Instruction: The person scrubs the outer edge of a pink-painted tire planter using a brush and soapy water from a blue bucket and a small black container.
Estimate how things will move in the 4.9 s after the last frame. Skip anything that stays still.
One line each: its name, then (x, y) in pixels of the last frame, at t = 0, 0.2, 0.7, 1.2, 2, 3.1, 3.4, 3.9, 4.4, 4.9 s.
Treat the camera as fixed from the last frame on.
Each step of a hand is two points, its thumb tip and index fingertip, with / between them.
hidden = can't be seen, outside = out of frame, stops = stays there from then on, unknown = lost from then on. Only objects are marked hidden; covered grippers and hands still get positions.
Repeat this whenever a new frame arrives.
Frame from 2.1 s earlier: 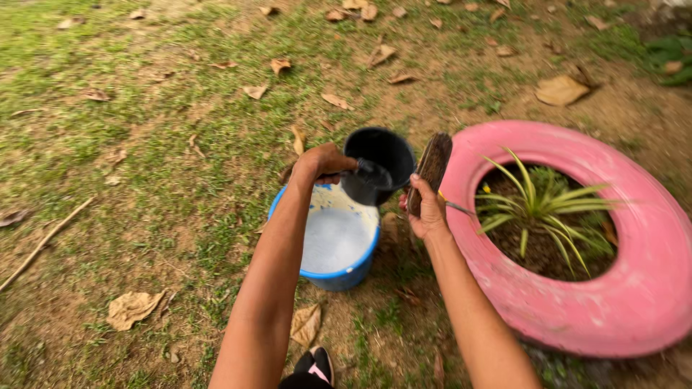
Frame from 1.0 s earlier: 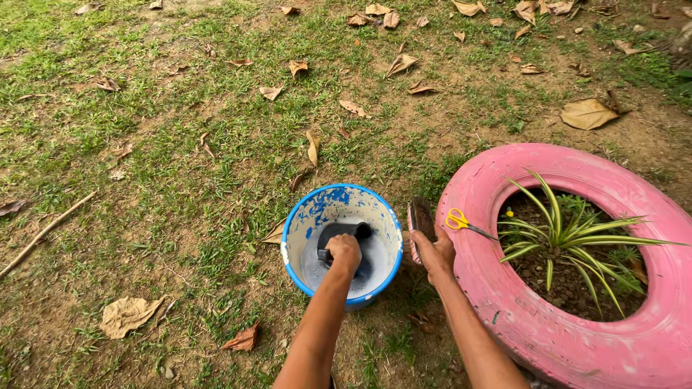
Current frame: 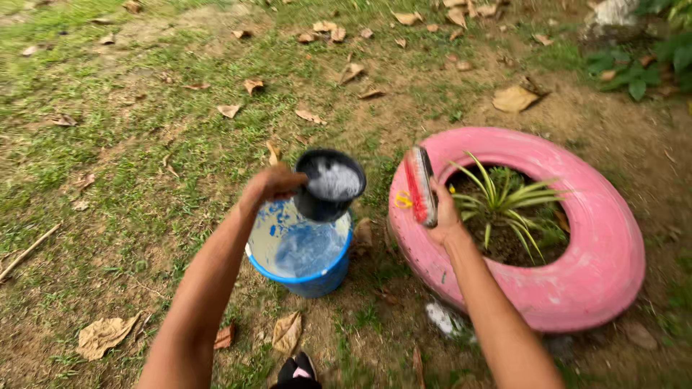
black plastic dipper: (328, 184) (400, 174) (463, 244) (441, 226) (426, 222) stops
wooden scrub brush: (421, 187) (470, 175) (473, 233) (500, 256) (554, 318) (543, 325) (482, 311) (550, 329) (433, 313) (484, 249)
left hand: (307, 179)/(291, 192) (382, 173)/(360, 188) (446, 242)/(425, 246) (427, 237)/(413, 245) (424, 241)/(412, 253) (430, 241)/(416, 260) (428, 241)/(415, 260) (427, 239)/(414, 259) (430, 240)/(414, 265) (429, 240)/(410, 251)
right hand: (432, 180)/(419, 183) (468, 184)/(473, 170) (477, 250)/(481, 235) (501, 266)/(508, 246) (516, 338)/(548, 318) (515, 332)/(554, 322) (458, 325)/(492, 309) (515, 327)/(563, 328) (429, 330)/(436, 296) (491, 265)/(490, 237)

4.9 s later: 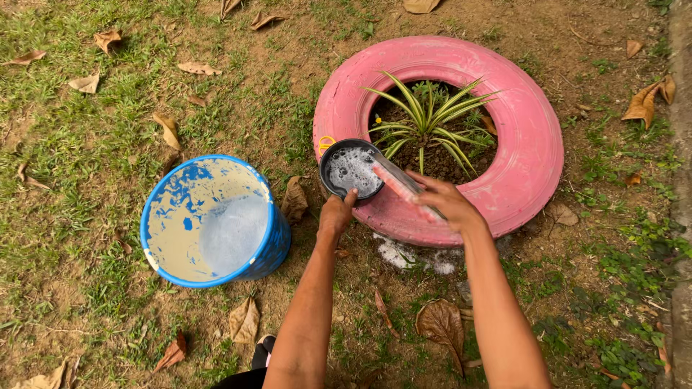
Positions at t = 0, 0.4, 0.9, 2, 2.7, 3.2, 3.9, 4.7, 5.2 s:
wooden scrub brush: (407, 188) (362, 169) (380, 178) (477, 223) (394, 229) (441, 227) (474, 227) (477, 225) (457, 219)
right hand: (415, 203)/(411, 174) (358, 188)/(356, 169) (392, 204)/(396, 174) (459, 252)/(482, 220) (405, 252)/(399, 225) (428, 253)/(445, 226) (452, 245)/(484, 221) (457, 241)/(489, 217) (445, 243)/(467, 215)

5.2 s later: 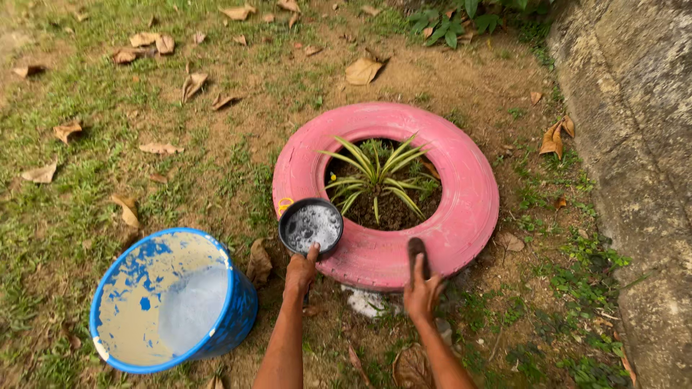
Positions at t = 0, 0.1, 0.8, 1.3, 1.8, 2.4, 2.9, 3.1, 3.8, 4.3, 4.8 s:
wooden scrub brush: (417, 260) (443, 263) (457, 277) (443, 281) (440, 284) (420, 283) (400, 285) (367, 276) (340, 277) (351, 286) (360, 285)
left hand: (315, 243)/(311, 263) (317, 242)/(311, 263) (321, 242)/(313, 262) (318, 245)/(304, 247) (320, 250)/(303, 250) (323, 250)/(307, 246) (326, 249)/(302, 250) (325, 249)/(298, 249) (329, 247)/(320, 259) (329, 249)/(311, 254) (326, 249)/(295, 252)
right hand: (410, 285)/(425, 255) (426, 280)/(453, 255) (434, 283)/(470, 267) (428, 277)/(464, 282) (428, 274)/(465, 281) (400, 275)/(445, 279) (375, 289)/(418, 279) (351, 298)/(374, 266) (352, 292)/(329, 278) (371, 302)/(346, 289) (376, 307)/(358, 287)

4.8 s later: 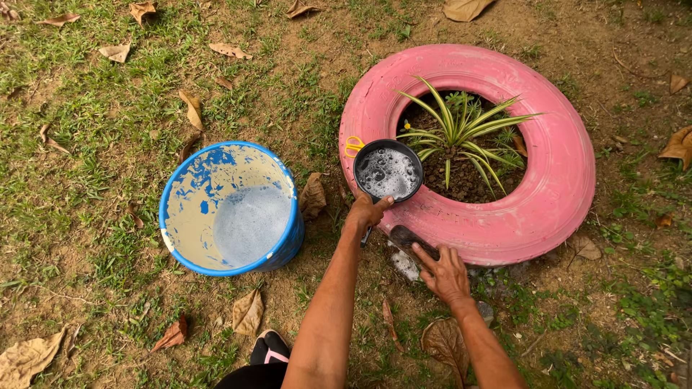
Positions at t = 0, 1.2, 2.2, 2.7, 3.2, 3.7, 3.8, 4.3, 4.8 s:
black plastic dipper: (387, 172) (389, 188) (381, 161) stops
wooden scrub brush: (414, 244) (402, 192) (411, 210) (427, 196) (443, 194) (479, 209) (465, 204) (456, 194) (421, 184)
left hand: (390, 200)/(355, 195) (401, 214)/(356, 210) (375, 185)/(361, 189) (374, 185)/(364, 189) (372, 180)/(366, 186) (371, 180)/(367, 189) (371, 180)/(367, 187) (368, 178)/(361, 186) (369, 177)/(363, 183)
right hand: (425, 269)/(413, 245) (406, 210)/(409, 187) (406, 232)/(417, 209) (423, 211)/(434, 197) (446, 208)/(451, 197) (490, 226)/(481, 203) (477, 221)/(470, 200) (471, 213)/(457, 191) (419, 191)/(420, 171)

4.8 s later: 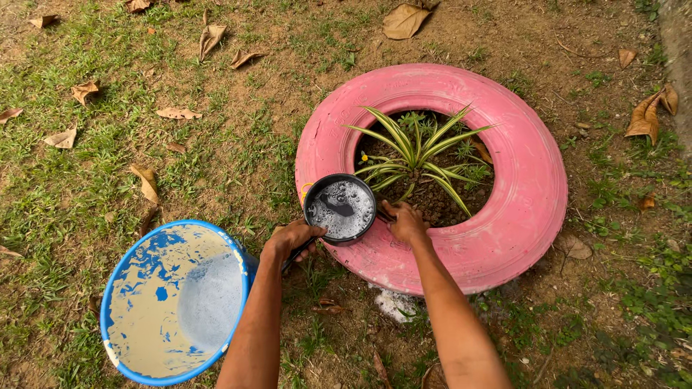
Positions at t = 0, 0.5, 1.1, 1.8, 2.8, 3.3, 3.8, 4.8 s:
black plastic dipper: (339, 209) (342, 207) (342, 208) (342, 206) (334, 207) (329, 210) (313, 212) (307, 202)
wooden scrub brush: (387, 218) (419, 225) (433, 232) (419, 220) (336, 212) (333, 212) (358, 213) (393, 220)
left hand: (325, 229)/(320, 235) (326, 230)/(320, 237) (326, 229)/(319, 239) (328, 227)/(322, 235) (338, 231)/(326, 244) (337, 241)/(322, 228) (291, 226)/(285, 231) (285, 219)/(287, 235)
right hand: (385, 227)/(384, 205) (437, 240)/(427, 220) (445, 246)/(435, 229) (444, 242)/(419, 219) (352, 233)/(338, 211) (334, 233)/(329, 207) (364, 222)/(355, 189) (393, 229)/(388, 212)

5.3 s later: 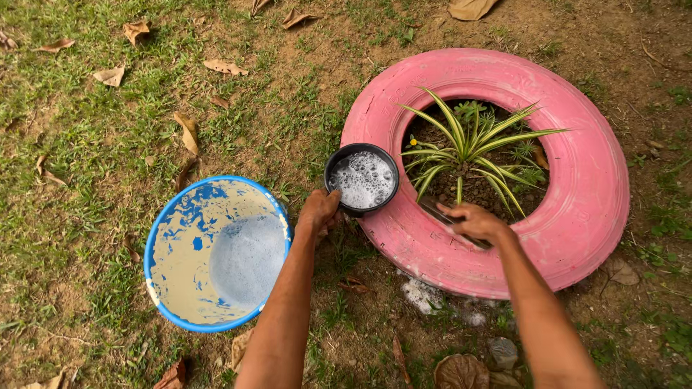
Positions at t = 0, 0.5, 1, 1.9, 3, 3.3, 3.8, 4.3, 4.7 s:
black plastic dipper: (361, 178) (363, 177) (363, 176) (368, 177) (368, 173) stops
wooden scrub brush: (450, 221) (423, 221) (390, 223) (428, 244) (391, 226) (406, 241) (403, 266) (375, 241) (375, 246)
left hand: (337, 191)/(338, 204) (341, 189)/(341, 203) (340, 189)/(340, 204) (346, 189)/(346, 208) stops
right hand: (448, 235)/(446, 222) (435, 247)/(419, 221) (420, 235)/(388, 229) (452, 257)/(421, 247) (419, 240)/(390, 232) (433, 256)/(404, 247) (419, 288)/(393, 264) (391, 268)/(370, 244) (389, 271)/(367, 248)

